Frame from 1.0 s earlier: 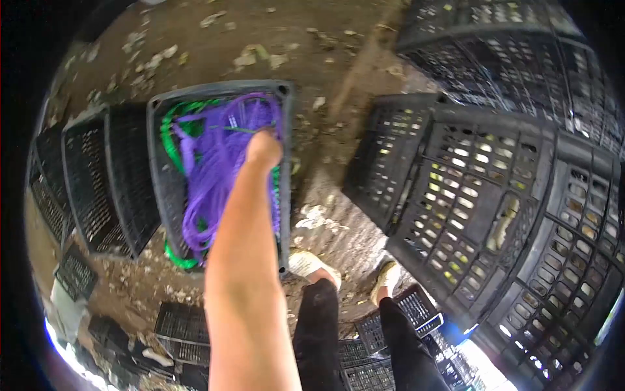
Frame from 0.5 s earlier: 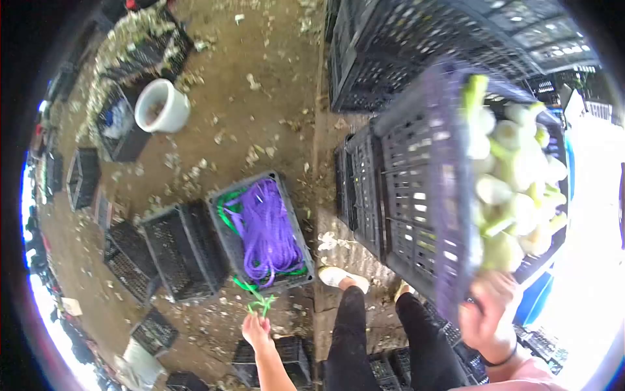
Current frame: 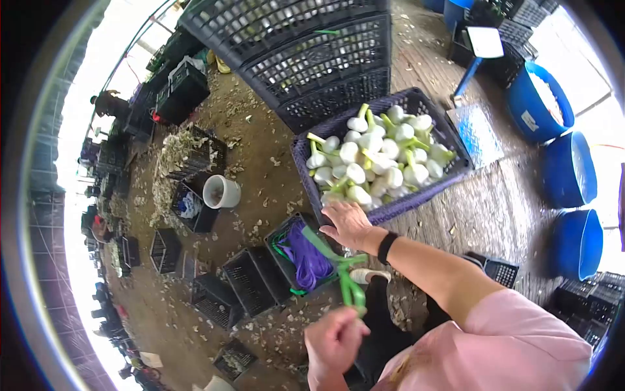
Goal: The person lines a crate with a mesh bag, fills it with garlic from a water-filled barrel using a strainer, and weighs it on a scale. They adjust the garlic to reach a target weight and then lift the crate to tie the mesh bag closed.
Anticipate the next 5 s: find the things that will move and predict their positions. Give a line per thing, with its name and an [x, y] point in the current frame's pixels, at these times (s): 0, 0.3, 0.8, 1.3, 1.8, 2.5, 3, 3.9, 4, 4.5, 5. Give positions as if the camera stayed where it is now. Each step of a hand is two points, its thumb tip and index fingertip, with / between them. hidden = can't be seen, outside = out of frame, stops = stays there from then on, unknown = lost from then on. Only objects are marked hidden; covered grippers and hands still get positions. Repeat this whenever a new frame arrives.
green plastic tie ribbon: [347, 279] [495, 388] [429, 176] stops
purple mesh bag holding garlic: [376, 158] [376, 158] [376, 158] [376, 158] [376, 158] [376, 158] [377, 159] [373, 159] [372, 153] [372, 139] [373, 158]
left hand: [355, 318]/[358, 311] outside outside/[240, 372] [221, 359]/[219, 353] [217, 343]/[217, 339] [280, 235]/[285, 238] [314, 211]/[321, 207] [300, 215]/[300, 217] [302, 196]/[303, 199] [298, 139]/[291, 141] [287, 148]/[289, 158]
right hand: [324, 228]/[327, 211] [458, 257]/[453, 248] [509, 278]/[505, 283] [441, 203]/[449, 204] [401, 195]/[408, 195] [483, 173]/[477, 178] [465, 169]/[463, 169] [472, 170]/[471, 171] [476, 166]/[475, 168] [419, 91]/[422, 90] [428, 102]/[428, 106]

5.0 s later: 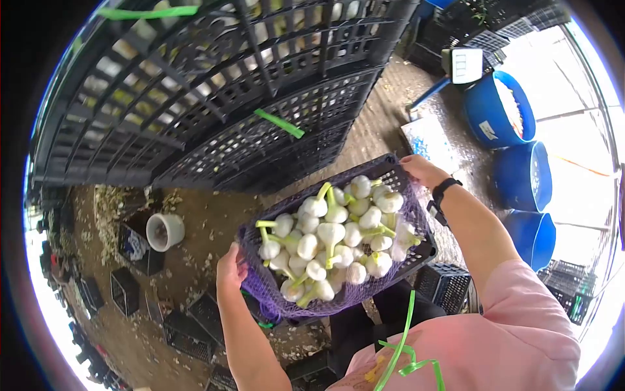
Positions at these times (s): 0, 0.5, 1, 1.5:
purple mesh bag holding garlic: [334, 244] [333, 238] [345, 266] [350, 264]
left hand: [235, 243]/[239, 251] [220, 222]/[225, 223] [274, 227]/[277, 221] [321, 209]/[317, 207]
right hand: [398, 165]/[397, 169] [390, 136]/[389, 138] [363, 216]/[363, 215] [360, 202]/[360, 205]

